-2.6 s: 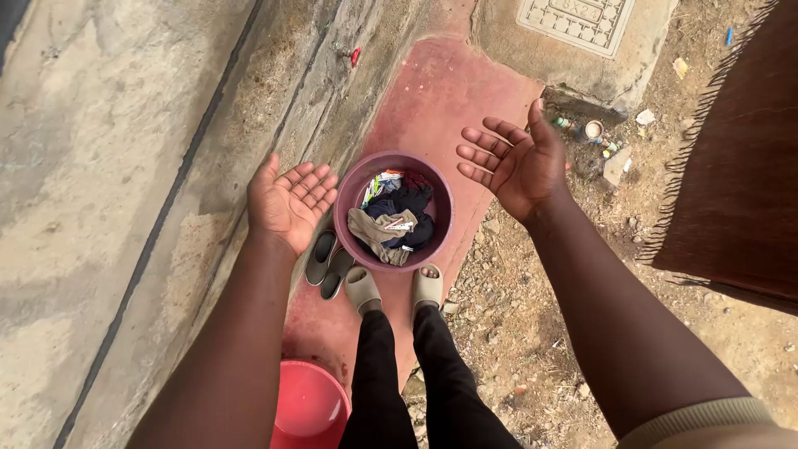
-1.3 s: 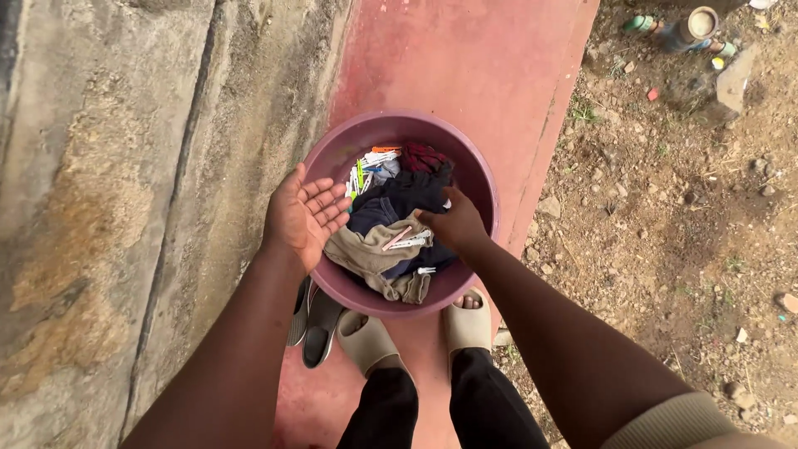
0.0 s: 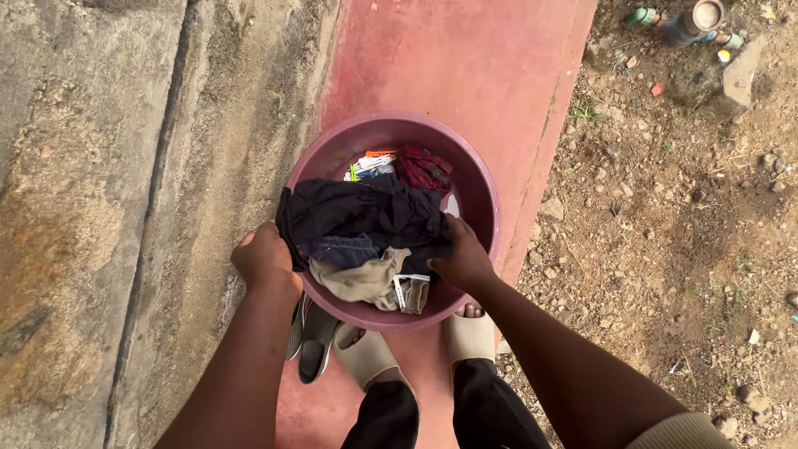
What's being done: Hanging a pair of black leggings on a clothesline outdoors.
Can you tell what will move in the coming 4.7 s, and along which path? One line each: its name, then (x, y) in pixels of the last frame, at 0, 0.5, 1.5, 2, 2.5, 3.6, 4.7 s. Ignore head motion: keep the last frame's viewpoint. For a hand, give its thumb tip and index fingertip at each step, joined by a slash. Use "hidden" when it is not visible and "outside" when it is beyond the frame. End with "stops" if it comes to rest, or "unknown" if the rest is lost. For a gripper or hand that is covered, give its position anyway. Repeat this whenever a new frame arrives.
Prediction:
black leggings: (368, 212) (391, 229) (397, 223) (390, 220) (403, 212) (383, 214) (388, 217)
left hand: (274, 226)/(279, 223) (339, 232)/(338, 238) (356, 224)/(350, 225) (340, 221)/(337, 217) (342, 210)/(340, 199) (318, 205)/(329, 207) (339, 222)/(328, 215)
right hand: (432, 260)/(447, 218) (344, 283)/(343, 260) (356, 264)/(350, 248) (424, 228)/(427, 229) (440, 283)/(431, 272) (439, 249)/(444, 251) (435, 230)/(468, 207)

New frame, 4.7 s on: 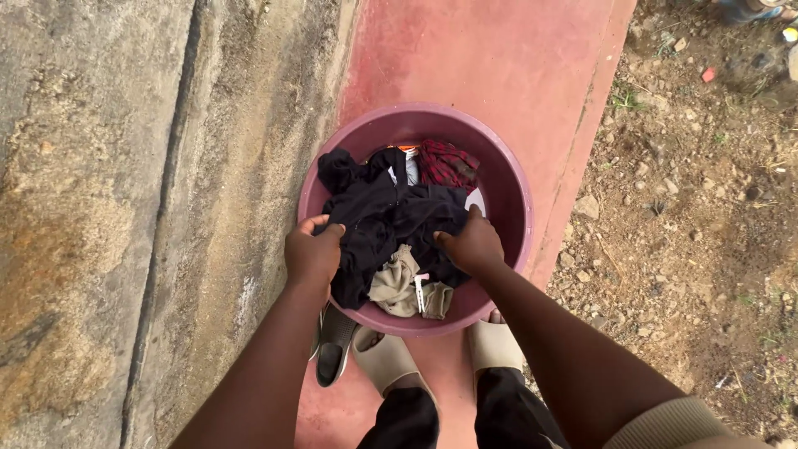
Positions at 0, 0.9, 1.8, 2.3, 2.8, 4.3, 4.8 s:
black leggings: (391, 222) (392, 202) (371, 195) (371, 193) (379, 181) (367, 344) (375, 389)
left hand: (342, 227)/(332, 219) (360, 227)/(361, 222) (400, 257)/(370, 156) (405, 214)/(395, 187) (385, 183)/(376, 166) (390, 340)/(368, 165) (197, 312)/(260, 214)
right hand: (438, 236)/(473, 213) (429, 224)/(432, 224) (391, 202)/(392, 183) (371, 203)/(374, 180) (414, 143)/(433, 103) (404, 304)/(300, 252) (612, 160)/(611, 95)

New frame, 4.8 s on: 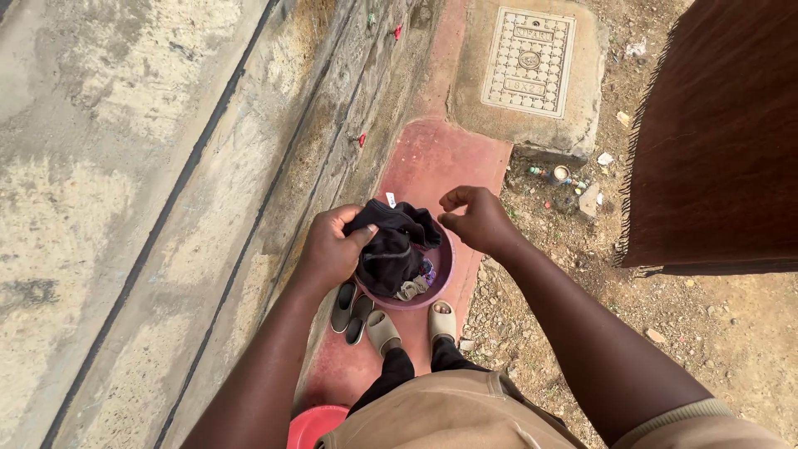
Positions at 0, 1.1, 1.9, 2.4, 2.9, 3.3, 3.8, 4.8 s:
black leggings: (393, 243) (375, 223) (386, 226) (380, 214) (392, 221) (384, 221) (377, 223) (352, 228)
left hand: (374, 229)/(381, 219) (306, 208)/(310, 194) (303, 208)/(303, 199) (316, 179)/(315, 173) (363, 168)/(342, 159) (416, 241)/(383, 176) (346, 186)/(350, 190) (268, 164)/(282, 154)
right hand: (441, 220)/(445, 207) (479, 183)/(477, 182) (491, 165)/(495, 164) (451, 196)/(459, 200) (395, 172)/(400, 181) (378, 176)/(379, 179) (413, 171)/(413, 174) (442, 182)/(440, 213)

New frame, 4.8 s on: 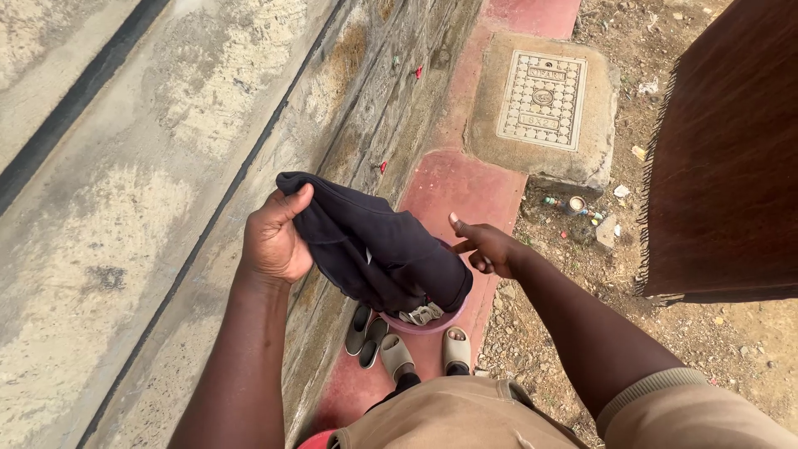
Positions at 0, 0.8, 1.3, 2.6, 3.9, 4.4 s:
black leggings: (374, 249) (372, 202) (390, 224) (409, 243) (421, 227) (415, 219)
left hand: (306, 189)/(318, 181) (315, 174)/(326, 167) (383, 206)/(372, 180) (381, 202)/(415, 179) (398, 222)/(378, 191) (418, 241)/(419, 226)
right hand: (455, 217)/(452, 247) (410, 196)/(431, 195) (380, 204)/(370, 199) (414, 259)/(392, 253) (410, 221)/(415, 229) (406, 188)/(403, 195)

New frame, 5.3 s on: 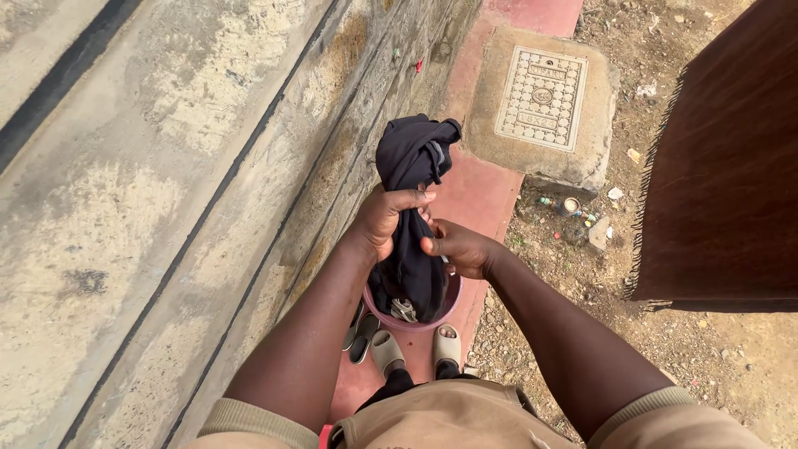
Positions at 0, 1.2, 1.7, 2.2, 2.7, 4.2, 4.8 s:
black leggings: (411, 224) (411, 218) (413, 209) (423, 246) (407, 233) (416, 215) (408, 229)
left hand: (426, 196)/(426, 191) (414, 251)/(384, 207) (428, 247)/(427, 215) (435, 245)/(440, 233) (424, 206)/(427, 195) (414, 236)/(391, 218) (424, 269)/(428, 253)
right hand: (425, 242)/(404, 237) (396, 191)/(399, 195) (397, 200)/(399, 193) (440, 153)/(405, 168) (429, 257)/(401, 242) (393, 199)/(407, 214) (407, 219)/(407, 216)

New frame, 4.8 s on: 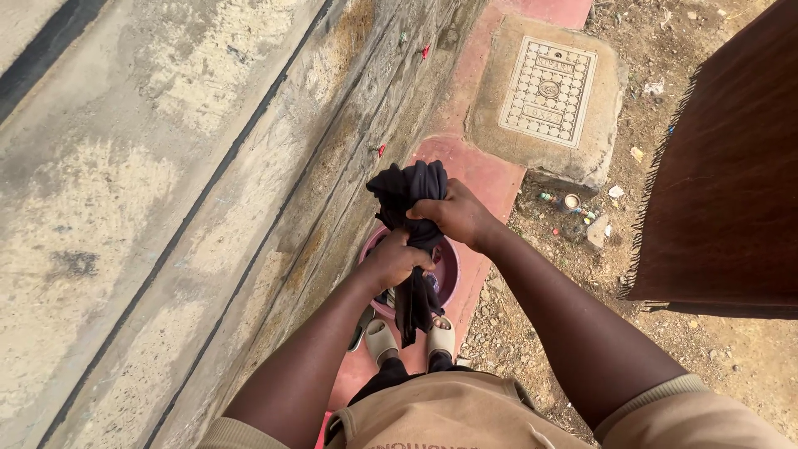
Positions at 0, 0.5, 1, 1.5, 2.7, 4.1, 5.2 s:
black leggings: (415, 224) (421, 244) (411, 247) (404, 238) (397, 212) (406, 230) (402, 219)
left hand: (429, 265)/(433, 249) (425, 231)/(426, 230) (414, 207)/(417, 204) (403, 197)/(399, 205) (389, 166)/(384, 165) (391, 160)/(405, 143) (411, 155)/(401, 148)
right hand: (415, 214)/(414, 211) (451, 177)/(429, 229) (404, 281)/(402, 270) (412, 258)/(422, 240) (403, 295)/(388, 261) (428, 233)/(412, 219) (413, 252)/(426, 238)

